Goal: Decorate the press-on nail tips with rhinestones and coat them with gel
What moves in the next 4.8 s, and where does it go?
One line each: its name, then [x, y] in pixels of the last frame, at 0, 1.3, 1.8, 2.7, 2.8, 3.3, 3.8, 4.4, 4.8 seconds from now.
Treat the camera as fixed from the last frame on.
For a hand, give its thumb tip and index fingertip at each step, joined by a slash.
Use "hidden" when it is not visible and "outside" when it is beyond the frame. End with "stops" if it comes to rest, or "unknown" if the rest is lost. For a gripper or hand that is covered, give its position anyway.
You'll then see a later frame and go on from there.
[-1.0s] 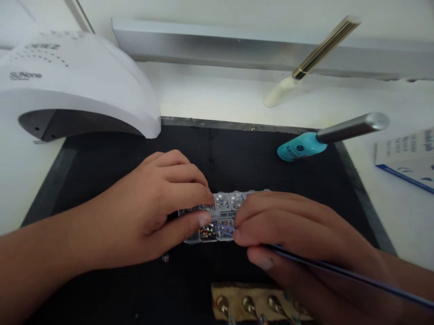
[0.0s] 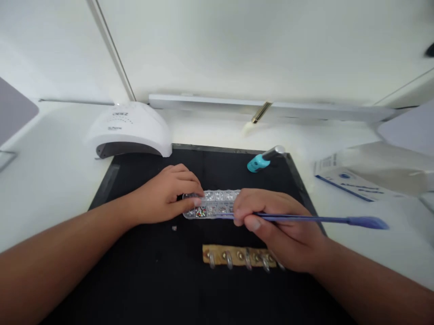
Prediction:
long blue tweezers: [302, 218] outside outside outside outside outside outside [407, 298] [365, 232]
left hand: [201, 200]/[206, 200] [206, 275]/[227, 278] [206, 272]/[231, 274] [208, 273]/[231, 278] [208, 273]/[231, 279] [208, 272]/[228, 277] [208, 271]/[230, 273] [195, 239]/[206, 238] [196, 220]/[210, 213]
right hand: [242, 215]/[236, 223] [279, 309]/[271, 312] [275, 310]/[271, 316] [280, 313]/[272, 313] [282, 318]/[274, 317] outside/[317, 322] [316, 314]/[315, 324] [328, 267]/[314, 268] [318, 209]/[303, 209]

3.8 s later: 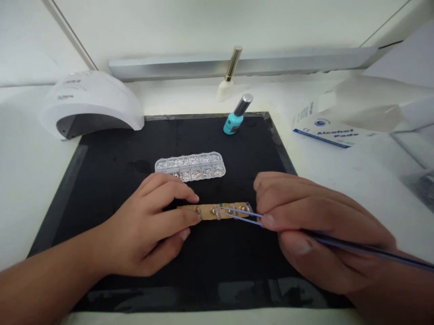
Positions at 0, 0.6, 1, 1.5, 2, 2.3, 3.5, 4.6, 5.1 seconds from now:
long blue tweezers: [329, 241] [352, 190] [324, 149] [324, 146] [310, 145] hidden [236, 124] [239, 130] [245, 121]
left hand: [181, 221]/[201, 218] [167, 195]/[175, 189] [168, 177]/[182, 169] [166, 179]/[181, 171] [166, 177]/[181, 167] [166, 177]/[179, 162] [161, 184]/[182, 185] [171, 180]/[175, 171] [187, 185]/[187, 171]
right hand: [271, 229]/[265, 235] [284, 185]/[271, 189] [279, 136]/[268, 144] [282, 132]/[273, 142] [275, 134]/[264, 144] [322, 157]/[290, 159] [214, 123]/[212, 133] [213, 126]/[212, 138] [232, 108]/[224, 129]

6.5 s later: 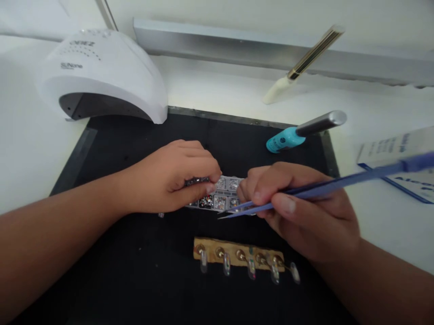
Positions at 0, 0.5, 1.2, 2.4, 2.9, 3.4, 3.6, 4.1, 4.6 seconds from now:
long blue tweezers: [325, 188] [304, 221] [292, 231] [304, 224] [310, 230] hidden hidden hidden hidden
left hand: [214, 184]/[212, 189] [208, 182]/[214, 192] [209, 183]/[218, 190] [207, 183]/[216, 192] [205, 183]/[216, 191] [202, 185]/[218, 185] [201, 185]/[217, 183] [199, 190]/[232, 167] [177, 263]/[184, 278]
right hand: [274, 189]/[257, 209] [244, 210]/[235, 215] [241, 210]/[232, 221] [237, 216]/[234, 219] [263, 217]/[243, 220] unknown

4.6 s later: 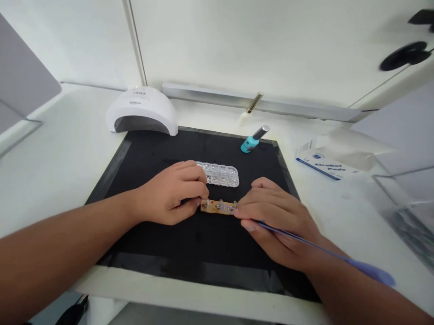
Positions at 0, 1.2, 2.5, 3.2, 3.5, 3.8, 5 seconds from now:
long blue tweezers: [298, 239] [288, 241] [293, 242] [301, 230] [303, 232] [304, 232] [315, 233]
left hand: [198, 197]/[203, 203] [199, 200]/[212, 208] [199, 201]/[211, 211] [200, 201]/[210, 210] [200, 201]/[210, 209] [199, 201]/[210, 210] [200, 205]/[215, 211]
right hand: [239, 215]/[235, 218] [234, 218]/[232, 222] [235, 217]/[235, 223] [257, 214]/[253, 215] [260, 217]/[257, 219] [260, 216]/[256, 216] [268, 216]/[264, 215]

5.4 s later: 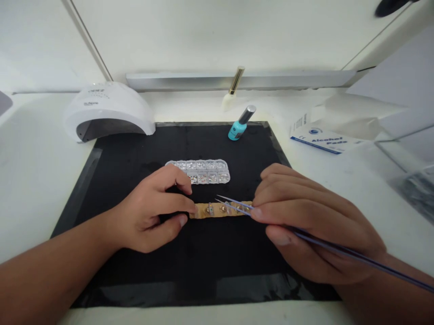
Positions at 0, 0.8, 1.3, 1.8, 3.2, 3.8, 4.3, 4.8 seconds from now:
long blue tweezers: [325, 246] [333, 248] [329, 246] [327, 245] [329, 248] [342, 245] [332, 164] [310, 164]
left hand: [181, 213]/[199, 214] [184, 211]/[198, 217] [183, 211]/[198, 217] [183, 210]/[197, 217] [181, 211]/[196, 215] [178, 204]/[191, 207] [179, 185]/[195, 182] [180, 184]/[195, 184]
right hand: [260, 222]/[253, 223] [263, 224]/[256, 226] [260, 223]/[255, 225] [260, 225]/[255, 225] [259, 222]/[253, 225] [263, 218]/[256, 222] [276, 156]/[265, 162] [264, 156]/[254, 162]

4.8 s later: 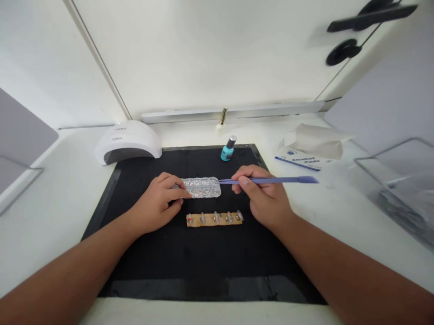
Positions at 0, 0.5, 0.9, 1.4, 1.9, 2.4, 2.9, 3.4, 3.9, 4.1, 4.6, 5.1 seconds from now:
long blue tweezers: [268, 181] [345, 177] [245, 162] [241, 166] [231, 178] [231, 180] [230, 180] [230, 181] [230, 181] [230, 182] [229, 180] [232, 179]
left hand: [179, 198]/[191, 197] [189, 194]/[192, 190] [200, 197]/[196, 194] [198, 183]/[200, 188] stops
right hand: [238, 175]/[232, 180] [265, 183]/[252, 184] [231, 162]/[229, 171] [220, 175]/[217, 182] [212, 185]/[209, 186] [210, 186]/[212, 190] [211, 186]/[207, 187] [211, 187]/[208, 188] [211, 187]/[207, 188] [211, 188]/[208, 189] [211, 185]/[208, 189] [216, 187]/[211, 186]

